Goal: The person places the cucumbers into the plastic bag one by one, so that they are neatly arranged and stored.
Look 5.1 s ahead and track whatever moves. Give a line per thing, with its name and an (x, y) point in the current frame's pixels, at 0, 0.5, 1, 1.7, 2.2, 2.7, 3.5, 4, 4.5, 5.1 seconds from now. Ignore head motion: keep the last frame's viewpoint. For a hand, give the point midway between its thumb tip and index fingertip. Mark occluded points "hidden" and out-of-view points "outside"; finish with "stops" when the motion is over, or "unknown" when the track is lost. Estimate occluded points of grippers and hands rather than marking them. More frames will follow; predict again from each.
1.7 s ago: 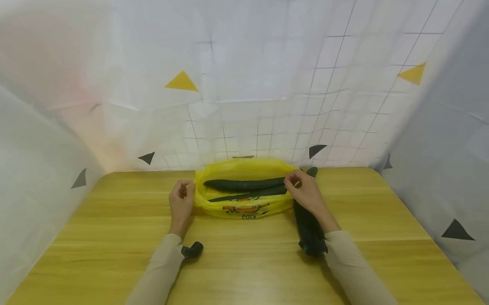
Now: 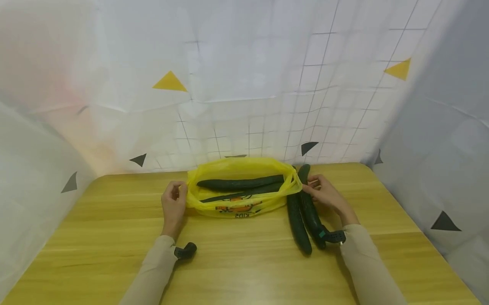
dark green cucumber: (309, 207) (309, 207) (309, 207) (308, 206) (309, 207) (309, 207) (313, 195) (313, 186) (314, 177) (320, 166)
right hand: (311, 183) (310, 183) (309, 184) (309, 184) (309, 184) (311, 183) (318, 170) (321, 163) (326, 156) (334, 149)

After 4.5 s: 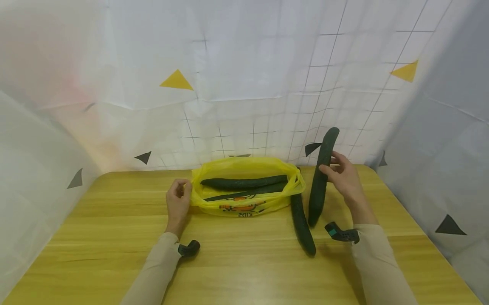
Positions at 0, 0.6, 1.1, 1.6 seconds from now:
dark green cucumber: (321, 177) (327, 166) (330, 158) hidden
right hand: (331, 157) (339, 150) (343, 147) unknown

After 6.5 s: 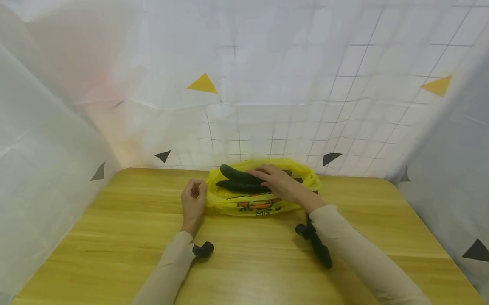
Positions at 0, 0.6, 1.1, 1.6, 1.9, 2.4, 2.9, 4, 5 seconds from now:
dark green cucumber: (253, 179) (252, 183) (255, 183) (257, 186) (260, 188) stops
dark green cucumber: (313, 230) (313, 230) (313, 230) (313, 230) (313, 230) (313, 230) (313, 230) (313, 230) (334, 232)
left hand: (211, 184) (211, 184) (210, 183) (209, 183) (209, 183) (211, 184) (212, 184) (213, 182) (237, 209)
right hand: (260, 178) (255, 183) (256, 183) (255, 188) (256, 189) (257, 190) (259, 188) (332, 187) (318, 207)

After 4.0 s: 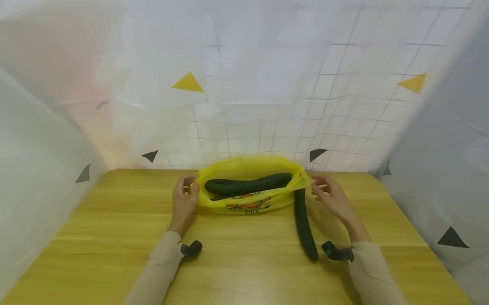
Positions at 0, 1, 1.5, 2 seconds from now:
left hand: (201, 181) (225, 207) (224, 205) unknown
right hand: (317, 182) (305, 202) (307, 203) unknown

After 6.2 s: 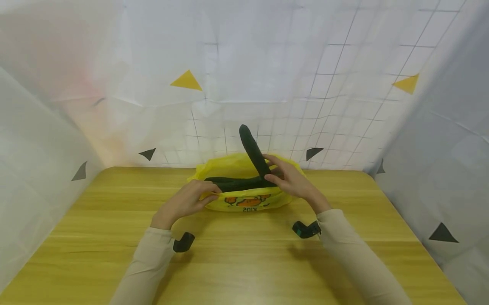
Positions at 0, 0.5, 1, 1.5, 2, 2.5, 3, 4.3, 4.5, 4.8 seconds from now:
dark green cucumber: (255, 154) (253, 158) (252, 163) (251, 168) (248, 174) (246, 182) (245, 188) (244, 196) stops
right hand: (268, 166) (268, 169) (267, 172) (266, 176) (264, 179) (261, 185) (259, 191) (256, 199) stops

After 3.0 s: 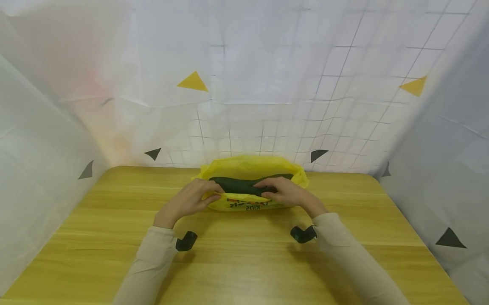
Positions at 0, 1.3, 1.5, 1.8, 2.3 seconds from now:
right hand: (263, 192) (260, 200) stops

